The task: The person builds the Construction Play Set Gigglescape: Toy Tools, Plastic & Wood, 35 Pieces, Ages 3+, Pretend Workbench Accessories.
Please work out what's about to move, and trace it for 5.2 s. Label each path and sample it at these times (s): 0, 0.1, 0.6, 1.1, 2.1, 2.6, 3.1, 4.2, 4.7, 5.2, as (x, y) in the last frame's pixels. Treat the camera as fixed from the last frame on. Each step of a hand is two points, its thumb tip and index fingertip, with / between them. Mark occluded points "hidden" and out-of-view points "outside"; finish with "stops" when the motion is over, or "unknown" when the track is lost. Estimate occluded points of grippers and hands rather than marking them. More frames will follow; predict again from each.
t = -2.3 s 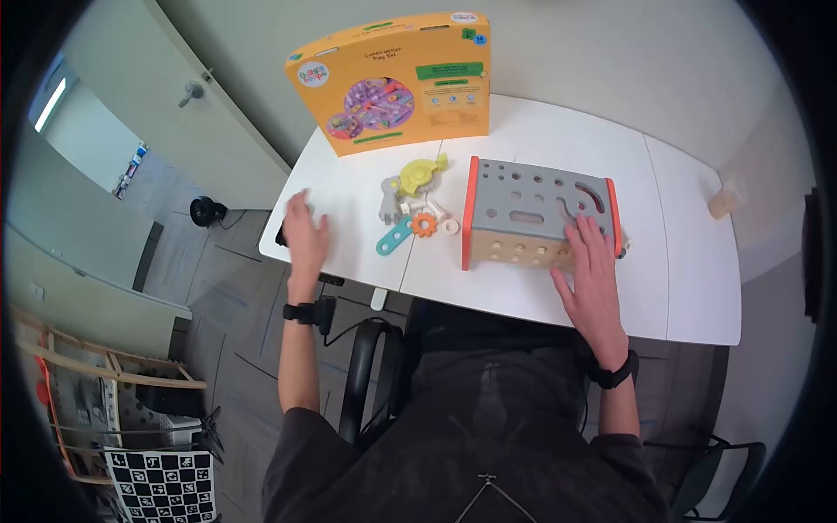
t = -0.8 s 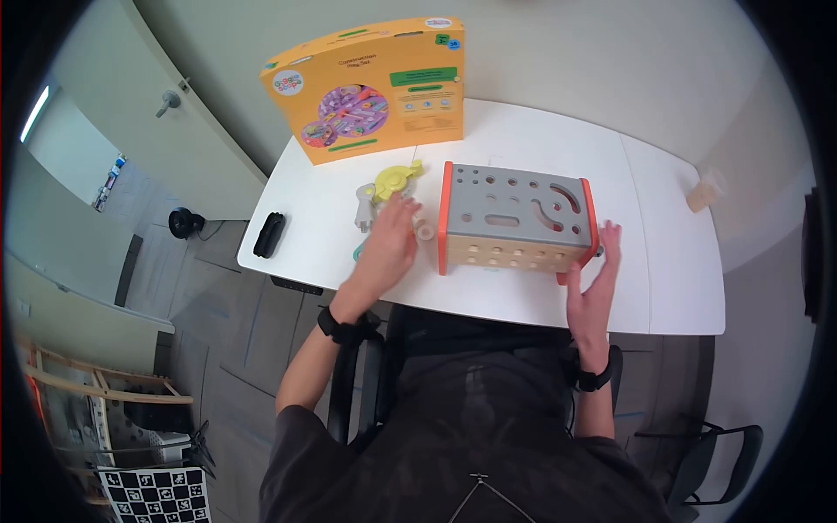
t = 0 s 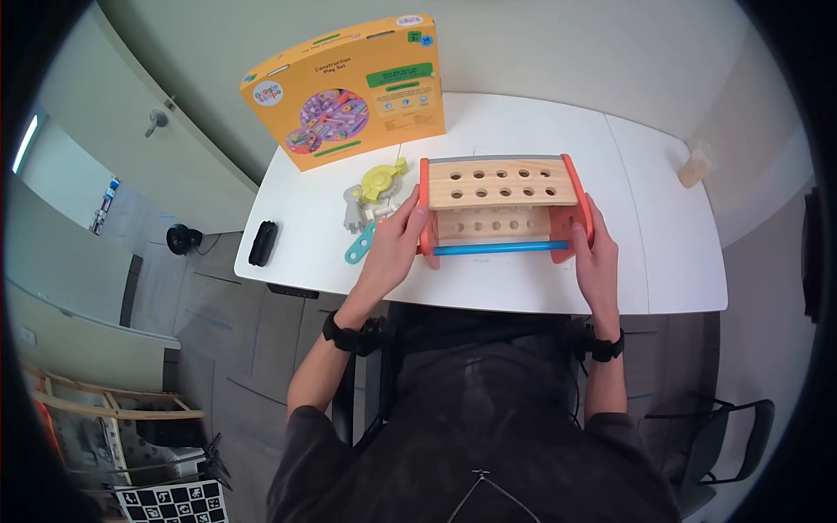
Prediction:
wooden toy toolbox with red ends: (502, 209) (504, 213) (503, 214) (503, 214) (503, 214) (503, 214) (503, 214) (503, 214) (508, 225) (509, 224)
white toy nut: hidden hidden hidden (410, 225) (479, 277) (482, 268) (473, 255) (447, 210) (449, 223) (449, 222)
white toy bolt: (378, 211) (378, 211) (378, 211) (378, 211) (378, 211) (380, 208) (404, 156) (414, 211) (416, 227) (416, 224)
left hand: (420, 207)/(420, 187) (421, 200)/(425, 187) (409, 237)/(413, 218) (413, 249)/(412, 219) (363, 221)/(362, 206) (370, 218)/(365, 205) (400, 165)/(386, 159) (406, 219)/(410, 210) (408, 235)/(409, 228) (410, 233)/(409, 227)
right hand: (578, 223)/(584, 196) (578, 220)/(585, 195) (589, 239)/(597, 215) (473, 274)/(460, 285) (482, 285)/(486, 273) (485, 277)/(487, 265) (475, 262)/(479, 247) (451, 216)/(451, 207) (453, 228)/(455, 223) (453, 228)/(456, 223)

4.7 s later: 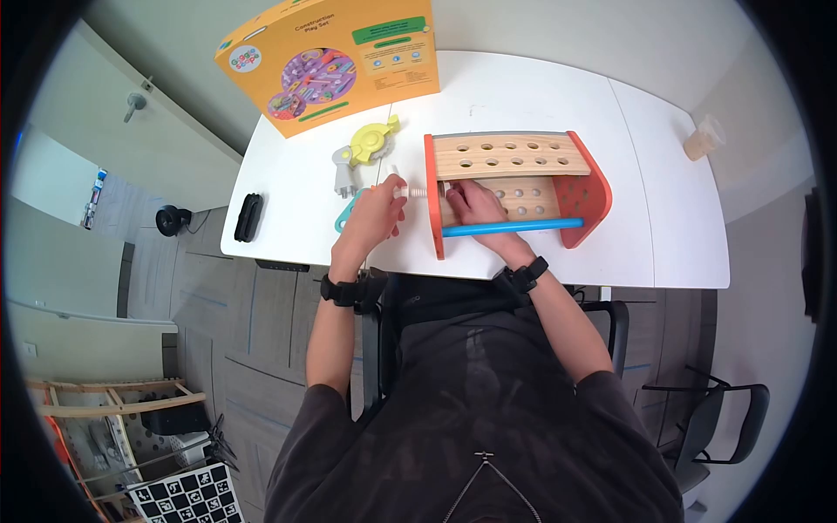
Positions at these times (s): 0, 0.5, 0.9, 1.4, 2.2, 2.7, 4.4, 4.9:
left hand: (402, 201)/(404, 193) (404, 198)/(403, 191) (403, 201)/(405, 195) (402, 198)/(405, 196) (410, 188)/(415, 202) (407, 187)/(412, 206) (414, 183)/(413, 190) (417, 189)/(418, 199)

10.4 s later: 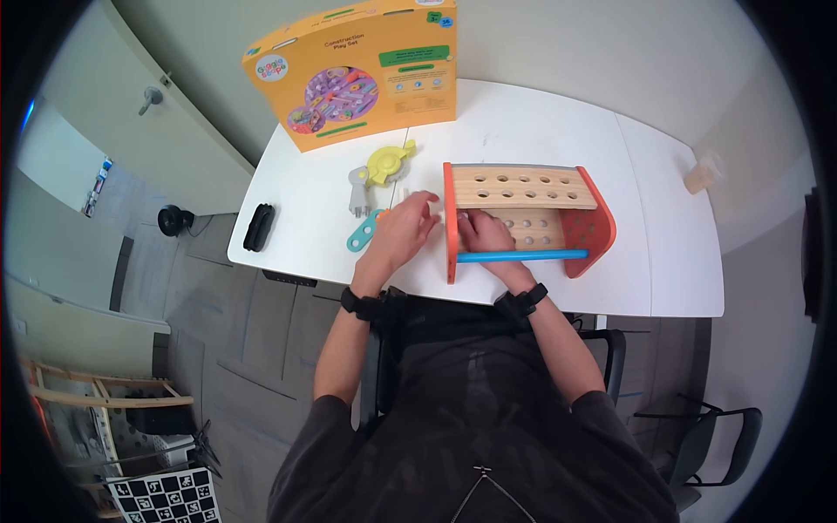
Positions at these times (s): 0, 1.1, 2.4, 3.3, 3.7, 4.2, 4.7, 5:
wooden toy toolbox with red ends: (524, 220) (520, 212) (512, 189) stops
white toy bolt: hidden hidden hidden (391, 215) (399, 217) (417, 237) (423, 259) (437, 268)
orange toy gear: (387, 219) (387, 219) (387, 219) (387, 219) (404, 227) (424, 251) (430, 274) (444, 275)
left hand: (436, 214)/(431, 199) (454, 213)/(441, 166) (407, 219)/(410, 202) (394, 221)/(388, 215) (401, 223)/(396, 216) (422, 244)/(421, 239) (424, 268)/(424, 258) (437, 276)/(439, 261)
right hand: (458, 215)/(462, 217) (609, 223)/(606, 199) (588, 243)/(597, 216) (555, 265)/(553, 241) (526, 277)/(518, 262) (434, 288)/(437, 251) (430, 285)/(437, 258) (438, 288)/(450, 260)

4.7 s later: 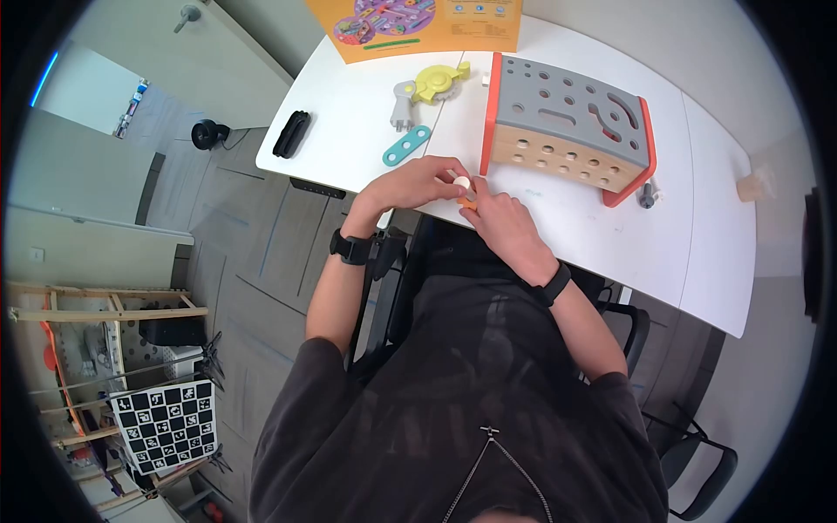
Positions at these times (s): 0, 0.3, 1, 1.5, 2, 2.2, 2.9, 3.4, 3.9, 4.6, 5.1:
wooden toy toolbox with red ends: (568, 126) (568, 126) (568, 126) (568, 126) (571, 128) (571, 126) (573, 124) (572, 125) (574, 120) (553, 93) (550, 157)
white toy bolt: (485, 80) (485, 80) (485, 80) hidden hidden hidden hidden hidden hidden (514, 22) (532, 105)
white toy bolt: (462, 183) (475, 194) (539, 184) (543, 172) (547, 163) (546, 161) (546, 157) (548, 157) (549, 156) (605, 134) (589, 150)
orange toy gear: (467, 201) (482, 204) (551, 187) (545, 174) (550, 157) (549, 154) (548, 152) (550, 151) (550, 150) (599, 126) (614, 156)
left hand: (461, 192)/(463, 183) (474, 203)/(479, 188) (536, 206)/(549, 176) (544, 186)/(556, 124) (547, 170)/(538, 119) (548, 168)/(536, 120) (548, 165)/(542, 119) (545, 162)/(540, 119) (545, 163)/(543, 116) (442, 97)/(442, 61) (509, 187)/(502, 122)
right hand: (465, 212)/(477, 186) (473, 217)/(490, 190) (544, 194)/(550, 178) (547, 186)/(550, 167) (559, 171)/(559, 152) (559, 169)/(557, 148) (560, 167)/(562, 153) (557, 166)/(558, 148) (581, 180)/(597, 141) (591, 172)/(638, 122) (595, 190)/(578, 194)

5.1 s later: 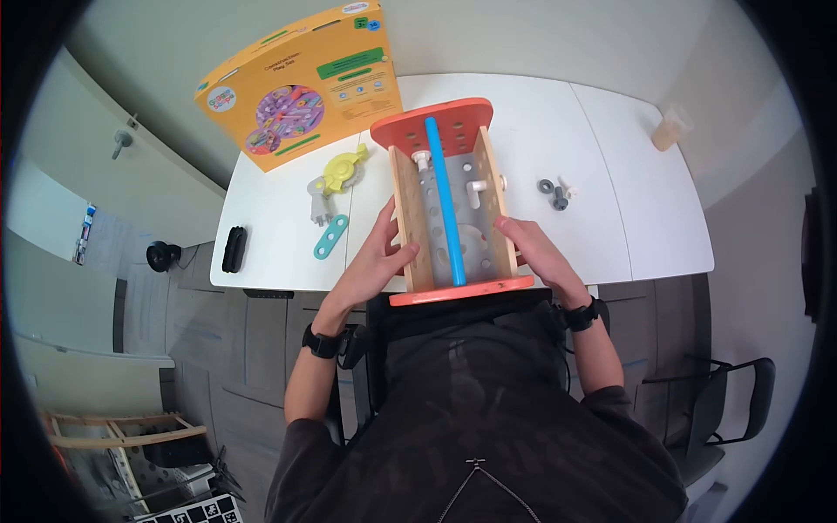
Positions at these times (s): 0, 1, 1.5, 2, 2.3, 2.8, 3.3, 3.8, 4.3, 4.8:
wooden toy toolbox with red ends: (447, 207) (462, 231) (462, 231) (462, 231) (462, 231) (462, 231) (462, 231) (457, 237) (454, 238) (439, 235)
white toy nut: (421, 157) (435, 187) (435, 187) (435, 187) (435, 187) (435, 187) (435, 187) (434, 191) (430, 189) hidden
white toy bolt: (422, 165) (437, 195) (437, 195) (437, 195) (437, 195) (437, 195) (437, 195) (435, 197) (432, 197) hidden
white toy bolt: (480, 186) (487, 218) (487, 218) (487, 218) (487, 218) (487, 218) (487, 218) (487, 217) (484, 218) (476, 220)
orange toy gear: (504, 182) hidden hidden hidden hidden hidden (509, 218) (507, 217) (503, 218) (493, 220)
gray toy nut: (545, 186) (545, 186) (528, 181) (501, 193) (493, 198) (449, 201) (457, 234) (488, 242) (491, 247) (474, 248)
gray toy bolt: (560, 199) (560, 199) (560, 199) (560, 199) (560, 199) (557, 193) (537, 231) (517, 255) (514, 256) (498, 264)
left hand: (416, 248)/(396, 193) (426, 254)/(404, 210) (419, 207)/(417, 182) (491, 215)/(486, 193) (481, 221)/(479, 196) (444, 229)/(441, 210) (448, 252)/(450, 239) (482, 260)/(479, 247) (490, 265)/(485, 253) (476, 267)/(475, 254)
right hand: (494, 219)/(487, 227) (548, 197)/(550, 193) (530, 190)/(535, 188) (506, 206)/(510, 195) (520, 206)/(526, 208) (554, 203)/(569, 216) (548, 240)/(552, 241) (524, 265)/(525, 257) (520, 266)/(519, 255) (507, 252)/(507, 279)

